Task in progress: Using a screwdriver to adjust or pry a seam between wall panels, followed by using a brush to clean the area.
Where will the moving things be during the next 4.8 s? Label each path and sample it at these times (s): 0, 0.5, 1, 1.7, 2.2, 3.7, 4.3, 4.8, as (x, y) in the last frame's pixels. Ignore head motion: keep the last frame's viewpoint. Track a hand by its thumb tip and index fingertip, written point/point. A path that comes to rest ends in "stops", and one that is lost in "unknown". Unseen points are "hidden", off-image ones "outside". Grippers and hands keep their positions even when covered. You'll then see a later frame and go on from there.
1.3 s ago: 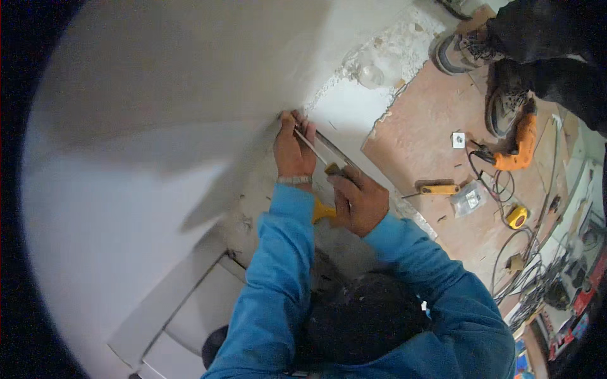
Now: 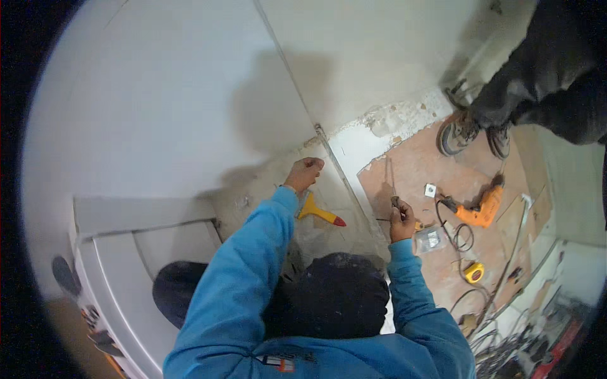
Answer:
screwdriver with black and yellow handle: (394, 193) (341, 177) (337, 168) (337, 168) (338, 168) (427, 160) stops
yellow paintbrush with red tip: (311, 208) (311, 208) (311, 208) (311, 208) (311, 208) (311, 208) (311, 208) (297, 206)
small metal bracket: hidden hidden hidden hidden hidden hidden (301, 191) (220, 238)
left hand: (318, 158)/(320, 163) (326, 157)/(328, 160) (329, 144)/(322, 136) (329, 141)/(325, 135) (326, 145)/(322, 136) (325, 134)/(318, 138) (308, 185)/(301, 173) (225, 232)/(224, 229)
right hand: (392, 209)/(395, 201) (348, 196)/(352, 184) (341, 184)/(345, 172) (343, 184)/(345, 172) (344, 182)/(346, 173) (418, 169)/(428, 162) (342, 166)/(343, 159) (317, 218)/(312, 196)

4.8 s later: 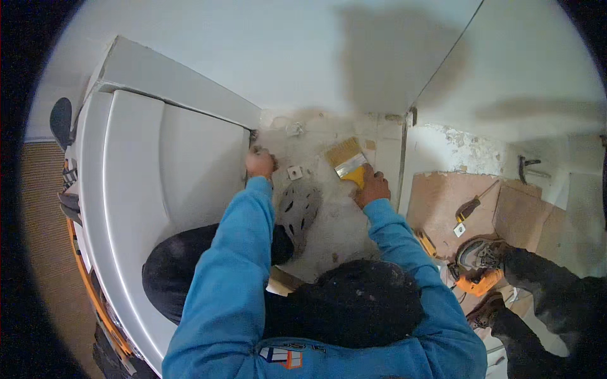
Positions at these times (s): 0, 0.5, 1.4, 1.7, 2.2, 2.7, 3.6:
yellow paintbrush with red tip: (353, 168) (325, 157) (321, 156) stops
small metal bracket: (256, 151) (254, 134) hidden hidden hidden hidden hidden
left hand: (266, 148)/(265, 144) (263, 137)/(248, 136) (319, 117)/(317, 113) (409, 165)/(410, 161) (411, 146)/(417, 137) (390, 131)/(390, 124) (400, 181)/(395, 179)
right hand: (361, 190)/(369, 167) (328, 177)/(329, 162) (400, 254)/(406, 249) (393, 241)/(400, 234) (398, 250)/(404, 245) (393, 242)/(399, 235) (402, 186)/(404, 184)

